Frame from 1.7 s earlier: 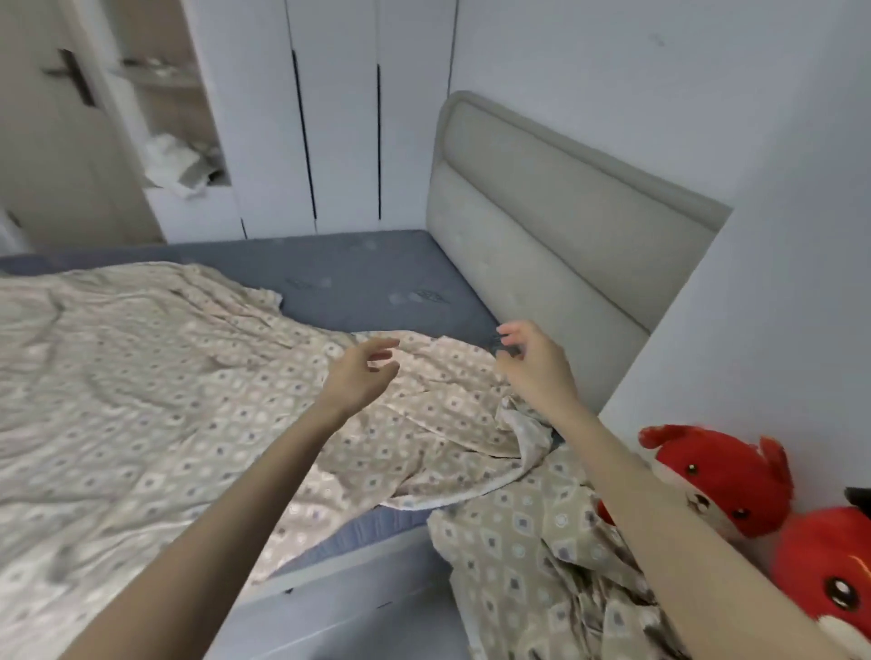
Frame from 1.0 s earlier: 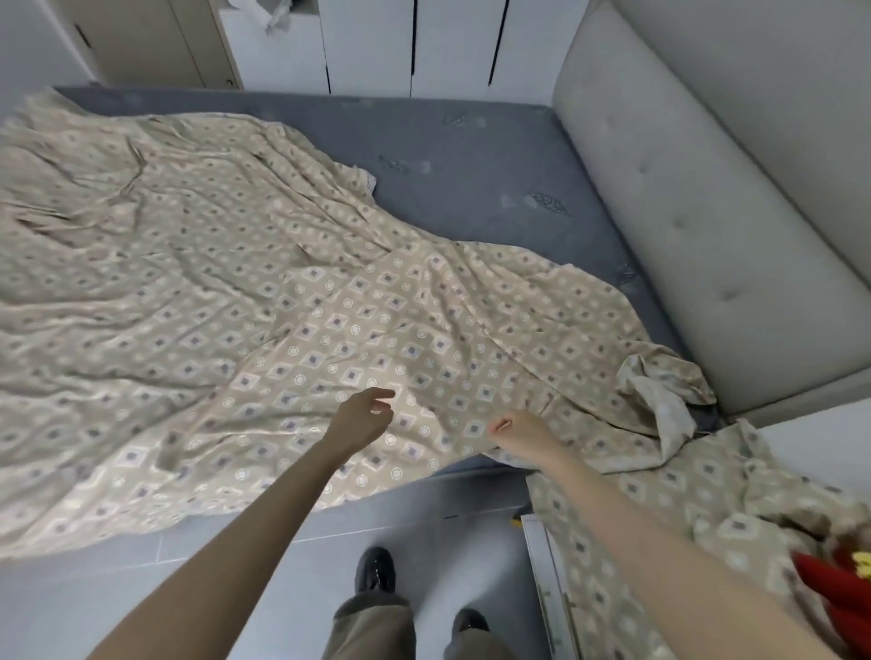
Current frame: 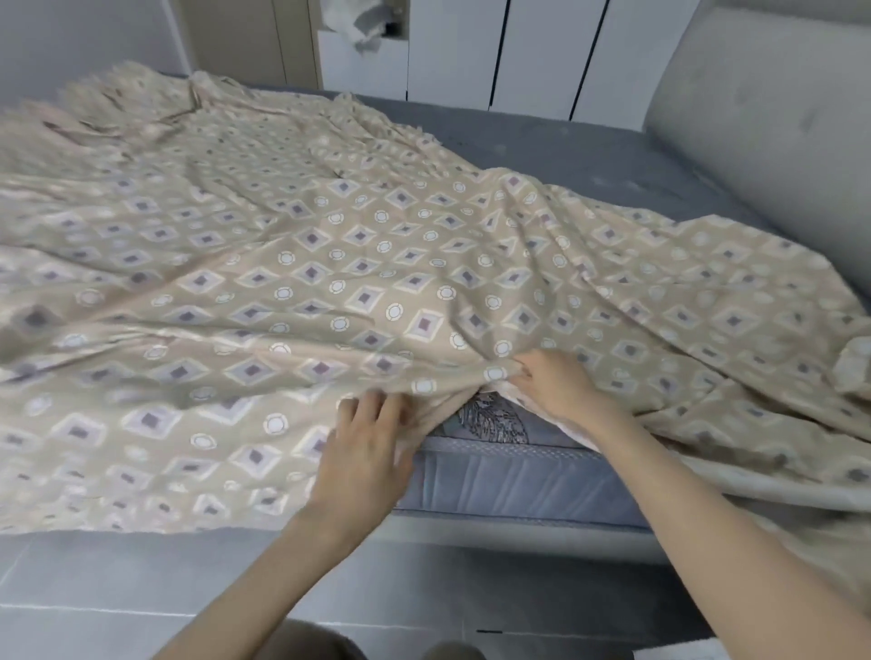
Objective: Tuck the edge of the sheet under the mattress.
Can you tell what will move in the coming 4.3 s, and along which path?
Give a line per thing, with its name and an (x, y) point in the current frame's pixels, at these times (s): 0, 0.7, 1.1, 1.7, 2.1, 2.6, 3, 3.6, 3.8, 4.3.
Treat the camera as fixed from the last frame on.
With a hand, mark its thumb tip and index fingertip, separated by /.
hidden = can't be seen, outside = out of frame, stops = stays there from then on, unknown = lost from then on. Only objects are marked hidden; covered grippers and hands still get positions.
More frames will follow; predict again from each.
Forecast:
left hand: (409, 449)/(406, 409) (383, 460)/(397, 442) (384, 446)/(378, 443) (360, 467)/(368, 409) (317, 464)/(341, 402) (265, 428)/(243, 420) (309, 448)/(310, 386) (343, 507)/(366, 492) (382, 565)/(389, 543) (387, 595)/(390, 536)
right hand: (502, 373)/(520, 389) (509, 380)/(535, 352) (492, 401)/(486, 368) (464, 412)/(488, 381) (532, 395)/(531, 344) (511, 334)/(507, 315) (444, 443)/(449, 440) (458, 555)/(483, 557) (502, 568)/(501, 545) (500, 565)/(488, 550)

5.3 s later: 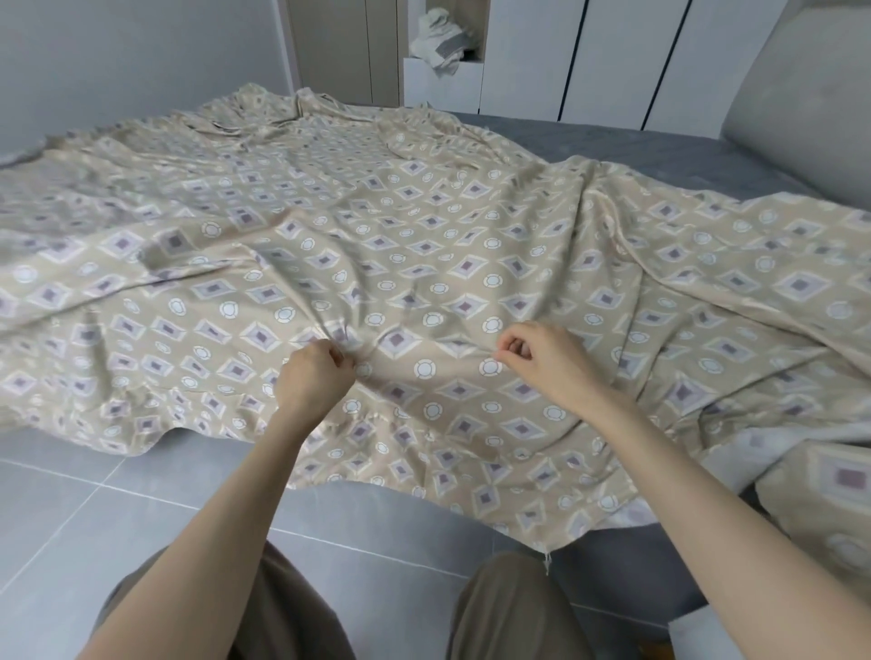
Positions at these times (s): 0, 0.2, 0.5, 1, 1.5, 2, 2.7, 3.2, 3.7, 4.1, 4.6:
beige diamond-patterned bed sheet: (395, 215) (393, 216) (391, 218) (392, 216) (396, 212) (393, 215) (385, 215) (364, 206) (342, 206) (341, 208) (334, 210)
left hand: (339, 359)/(336, 369) (339, 373)/(330, 383) (342, 406)/(332, 403) (400, 337)/(384, 327) (400, 343)/(400, 341) (381, 356)/(381, 354) (349, 305)/(316, 303) (303, 301)/(279, 306) (265, 314)/(265, 323) (260, 315)/(244, 325) (183, 347)/(171, 344)
right hand: (493, 354)/(499, 358) (490, 388)/(492, 395) (496, 415)/(496, 428) (571, 377)/(569, 348) (606, 380)/(592, 376) (575, 437)/(581, 437) (507, 321)/(498, 313) (381, 295)/(378, 273) (347, 276)/(344, 281) (352, 292)/(347, 284) (353, 294)/(346, 287)

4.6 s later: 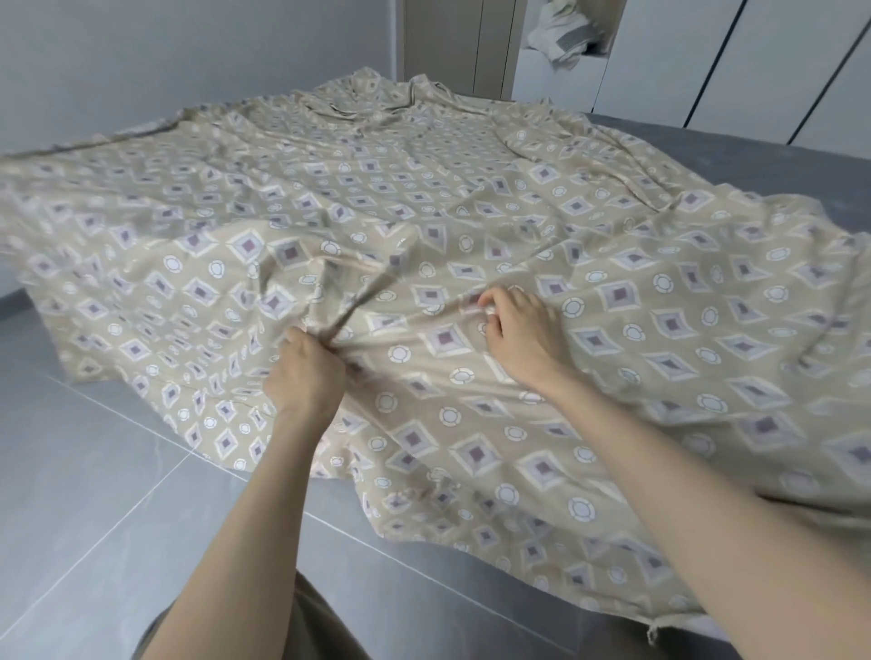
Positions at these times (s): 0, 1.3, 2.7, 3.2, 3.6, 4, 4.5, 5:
beige diamond-patterned bed sheet: (490, 218) (504, 215) (562, 247) (581, 245) (579, 242) (570, 238) (591, 243) (578, 234)
left hand: (309, 349)/(295, 341) (414, 298)/(423, 279) (623, 414)/(636, 376) (710, 446)/(708, 404) (753, 472)/(753, 437) (692, 473)/(746, 429) (735, 443)/(710, 392) (733, 441)/(700, 365)
right hand: (493, 314)/(484, 304) (526, 337)/(501, 328) (800, 523)/(796, 510) outside outside outside/(848, 602) outside outside

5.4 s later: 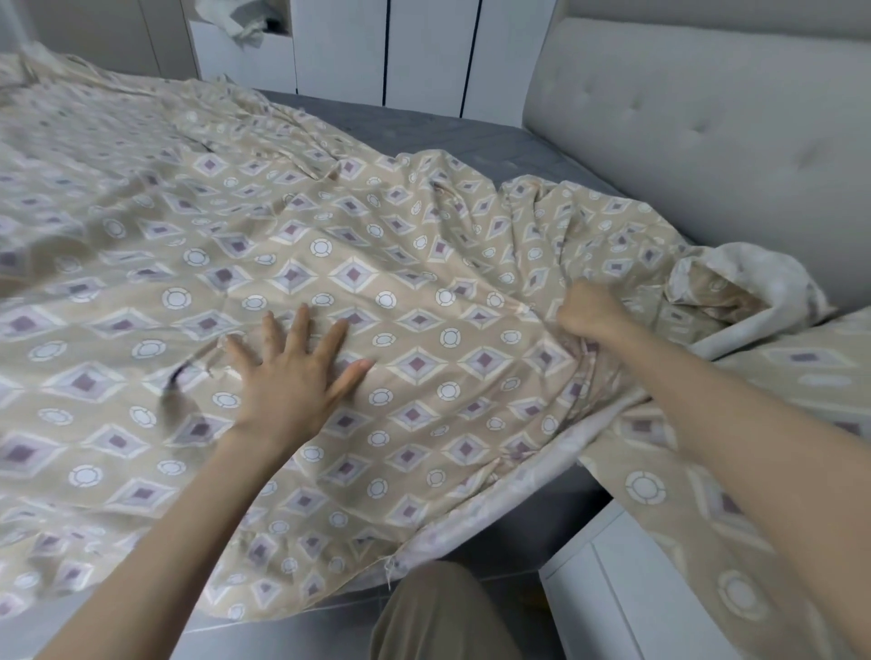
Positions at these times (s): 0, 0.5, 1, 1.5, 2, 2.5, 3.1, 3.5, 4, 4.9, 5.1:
beige diamond-patterned bed sheet: (177, 212) (193, 212) (206, 206) (207, 207) (211, 207) (194, 210) (175, 217) (147, 215) (97, 207) (39, 203) (26, 202)
left hand: (367, 363)/(344, 316) (454, 371)/(453, 335) (441, 384)/(434, 357) (439, 387)/(435, 352) (420, 404)/(441, 343) (390, 395)/(388, 333) (329, 407)/(319, 335) (184, 398)/(179, 334) outside outside outside
right hand: (562, 309)/(565, 310) (601, 341)/(620, 345) (660, 357)/(676, 353) (651, 340)/(650, 336) (664, 341)/(672, 344) (542, 382)/(488, 320) (467, 407)/(454, 311) (318, 390)/(302, 321) (128, 401)/(103, 322) outside outside

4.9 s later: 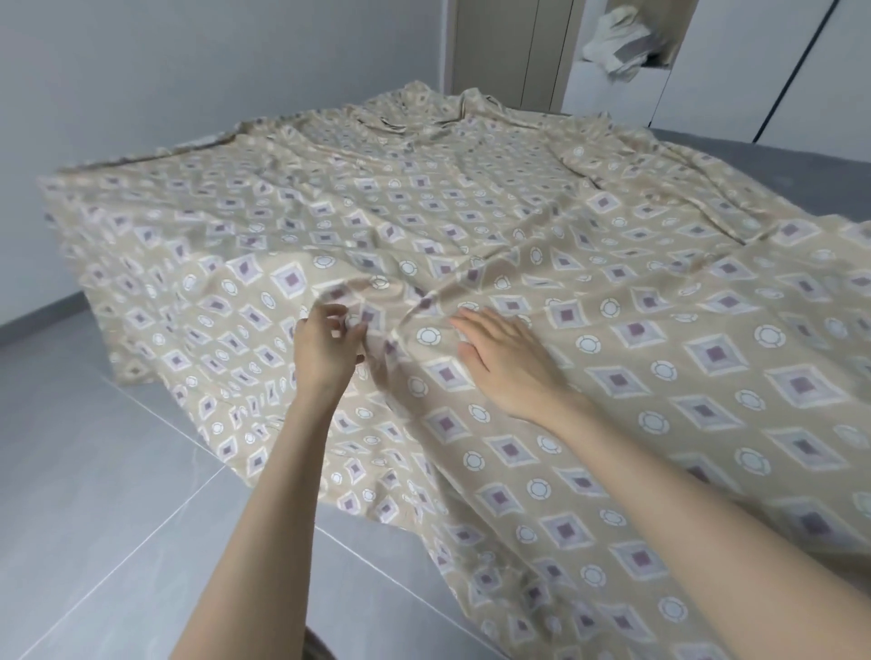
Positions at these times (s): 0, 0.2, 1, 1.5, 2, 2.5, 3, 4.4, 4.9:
beige diamond-patterned bed sheet: (538, 237) (531, 235) (496, 229) (499, 230) (547, 243) (583, 249) (573, 238) (644, 265) (692, 294)
left hand: (362, 320)/(343, 309) (372, 330)/(357, 329) (319, 314)/(315, 320) (306, 323)/(290, 307) (514, 345)/(522, 335) (566, 354)/(573, 337) (534, 333)/(533, 311) (717, 460)/(697, 401) (789, 621)/(804, 559)
right hand: (462, 339)/(448, 310) (448, 331)/(431, 305) (369, 275)/(369, 276) (406, 307)/(380, 281) (594, 373)/(574, 350) (694, 354)/(686, 306) (616, 311)/(610, 315) outside outside

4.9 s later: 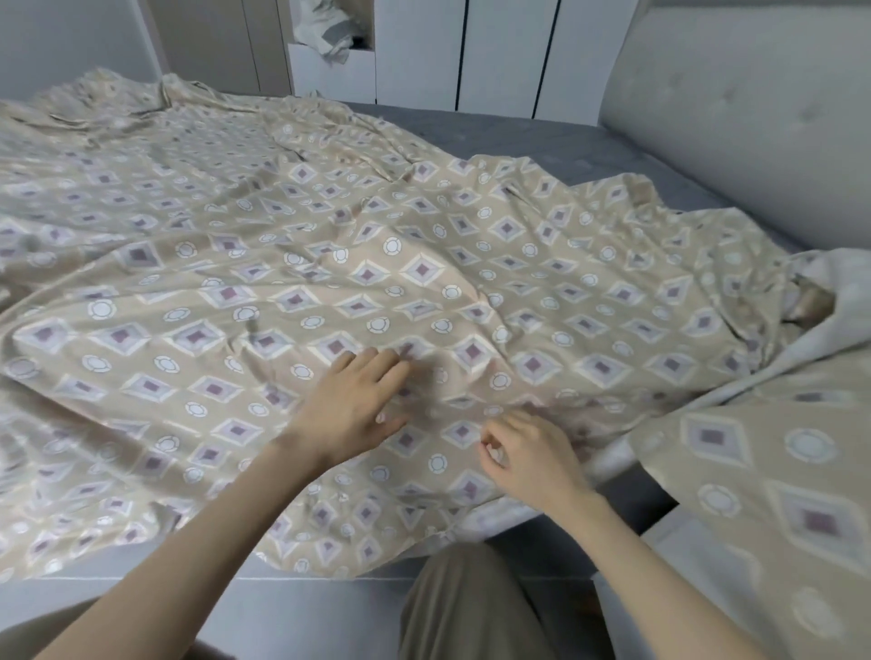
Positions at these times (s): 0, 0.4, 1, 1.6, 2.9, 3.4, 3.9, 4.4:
left hand: (409, 419)/(406, 376) (346, 442)/(384, 419) (344, 444)/(383, 411) (426, 374)/(416, 374) (474, 382)/(483, 346) (469, 390)/(488, 341) (473, 379)/(480, 342) (468, 378)/(474, 345)
right hand: (479, 443)/(491, 453) (564, 505)/(547, 466) (532, 474)/(521, 464) (514, 342)/(511, 353) (631, 344)/(642, 344) (653, 333)/(658, 313) (674, 342)/(667, 321) (702, 351)/(717, 312)

